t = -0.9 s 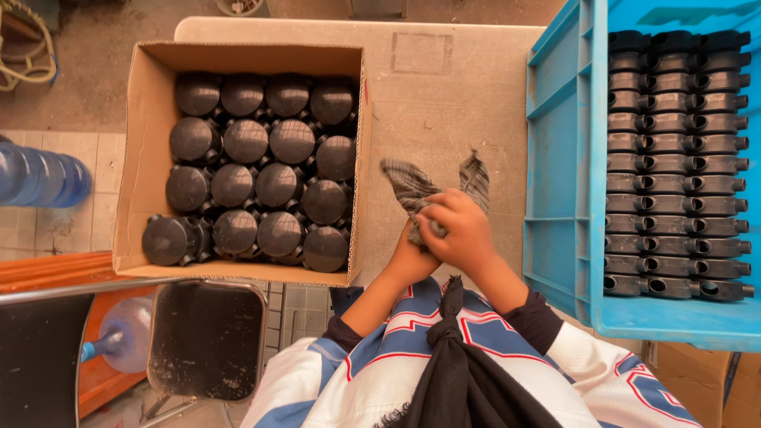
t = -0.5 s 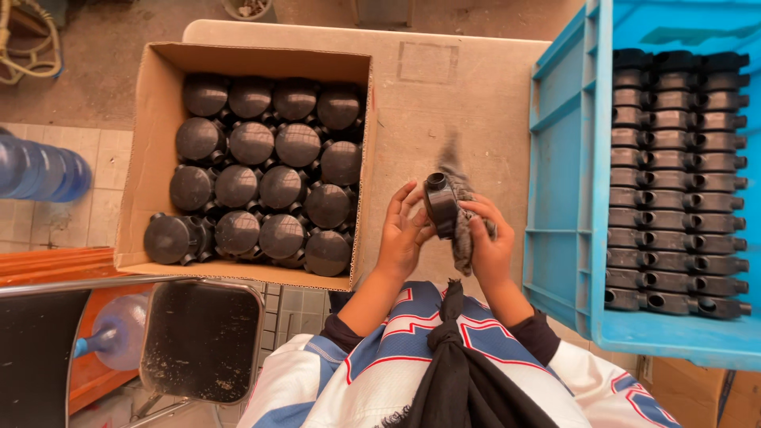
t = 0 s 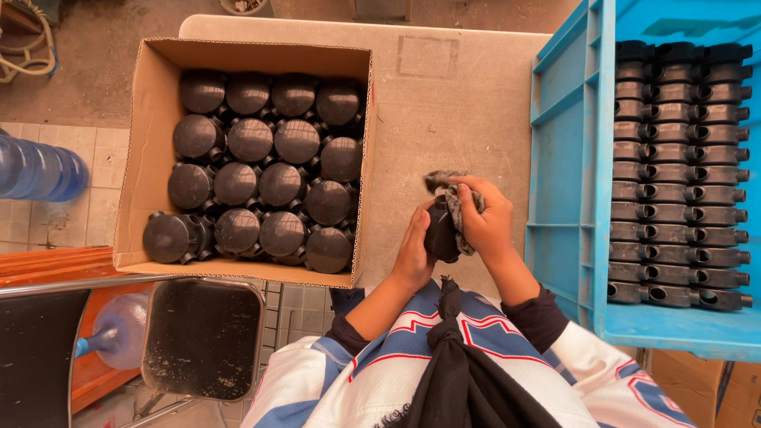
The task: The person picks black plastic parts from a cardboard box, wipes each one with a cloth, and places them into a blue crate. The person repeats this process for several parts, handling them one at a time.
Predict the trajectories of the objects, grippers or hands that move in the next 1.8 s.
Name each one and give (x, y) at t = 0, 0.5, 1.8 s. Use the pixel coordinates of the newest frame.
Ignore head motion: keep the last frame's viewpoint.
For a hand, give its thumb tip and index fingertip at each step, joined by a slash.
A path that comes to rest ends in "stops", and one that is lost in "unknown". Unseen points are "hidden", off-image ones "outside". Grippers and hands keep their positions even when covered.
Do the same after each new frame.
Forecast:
black round plastic part: (442, 231) (442, 228) (439, 209)
left hand: (414, 214)/(437, 203) (426, 214)/(442, 200) (451, 208)/(429, 197)

